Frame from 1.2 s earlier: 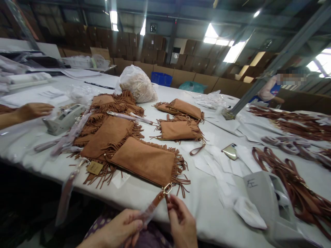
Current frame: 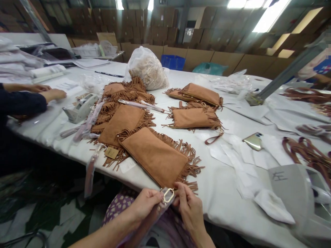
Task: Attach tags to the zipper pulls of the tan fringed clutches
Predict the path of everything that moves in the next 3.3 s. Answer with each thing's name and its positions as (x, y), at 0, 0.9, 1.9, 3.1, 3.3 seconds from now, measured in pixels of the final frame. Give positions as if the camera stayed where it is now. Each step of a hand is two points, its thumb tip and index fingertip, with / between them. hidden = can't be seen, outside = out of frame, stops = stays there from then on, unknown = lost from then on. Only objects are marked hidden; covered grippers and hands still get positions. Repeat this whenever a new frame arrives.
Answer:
left hand: (166, 192)/(164, 207) (167, 188)/(164, 198) (164, 198)/(163, 200) (169, 198)/(169, 208) (170, 197)/(167, 206)
right hand: (179, 186)/(174, 186) (176, 192)/(173, 204) (166, 185)/(165, 204) (171, 186)/(171, 203) (171, 185)/(169, 205)

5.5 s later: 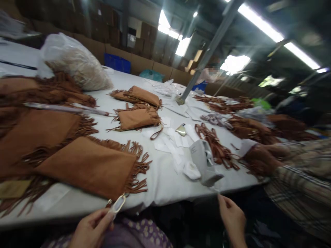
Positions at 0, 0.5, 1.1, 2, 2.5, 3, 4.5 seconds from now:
tan fringed clutch with wrist strap: (88, 167) (97, 167) (97, 168) (95, 168) (98, 169) (99, 168) (94, 168)
left hand: (119, 210)/(117, 221) (115, 212)/(120, 217) (116, 211)/(119, 220) (116, 208)/(116, 215) (110, 212)/(107, 218) (116, 210)/(119, 217) (130, 193)/(137, 192)
right hand: (221, 194)/(218, 197) (117, 209)/(120, 220) (116, 208)/(117, 218) (126, 210)/(130, 200) (123, 203)/(128, 189) (126, 200)/(129, 189) (134, 183)/(131, 190)

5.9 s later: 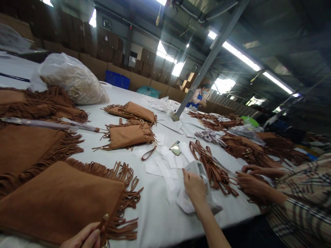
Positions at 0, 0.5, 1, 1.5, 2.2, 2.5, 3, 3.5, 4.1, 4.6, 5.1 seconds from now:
tan fringed clutch with wrist strap: hidden hidden (62, 199) (62, 201) (62, 201) (61, 202) (60, 202) (60, 202) (64, 199) (61, 206) (66, 203)
small white wrapping paper: hidden hidden (164, 164) (121, 195) (119, 208) (115, 213) (112, 208) (107, 214) (108, 230) outside outside
right hand: (185, 170)/(186, 177) (171, 163)/(173, 166) (164, 165)/(165, 168) (119, 201)/(122, 204) (120, 205)/(122, 204) (119, 204)/(119, 205) (116, 201)/(116, 201) (106, 213)/(102, 216) (96, 233)/(102, 228) outside outside/(80, 244)

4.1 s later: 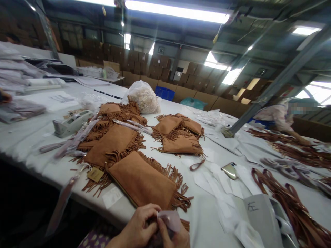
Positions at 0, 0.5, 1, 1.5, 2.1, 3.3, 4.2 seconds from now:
small white wrapping paper: (170, 220) outside outside (134, 247) (136, 241) (135, 237) (136, 227)
left hand: (159, 223)/(163, 223) (136, 226)/(139, 245) (144, 236)/(141, 244) (138, 224)/(136, 234) (143, 220)/(138, 217) (140, 224)/(134, 225) (141, 228)/(142, 230)
right hand: (162, 217)/(163, 216) (149, 238)/(144, 229) (154, 232)/(150, 219) (144, 235)/(144, 227) (147, 233)/(141, 245) (141, 222)/(139, 242) (141, 222)/(140, 241)

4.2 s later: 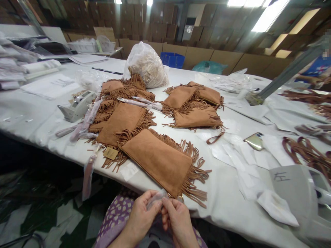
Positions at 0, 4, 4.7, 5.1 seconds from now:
small white wrapping paper: (157, 198) (164, 204) stops
left hand: (162, 199)/(163, 201) (162, 205)/(163, 212) (163, 204)/(164, 212) (164, 204)/(159, 204)

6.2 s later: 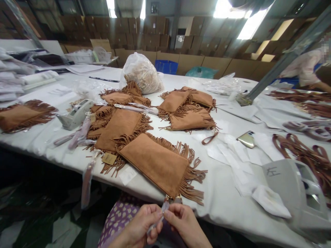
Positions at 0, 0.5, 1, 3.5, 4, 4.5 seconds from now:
tan fringed clutch with wrist strap: (155, 163) (153, 164) (152, 162) (118, 109) stops
left hand: (164, 208)/(160, 216) (162, 207)/(156, 221) (163, 207)/(162, 219) (163, 117)/(163, 111) (158, 111)/(160, 109) (154, 110)/(154, 103)
right hand: (163, 210)/(166, 220) (176, 212)/(173, 206) (166, 209)/(168, 201) (185, 112)/(187, 112) unknown

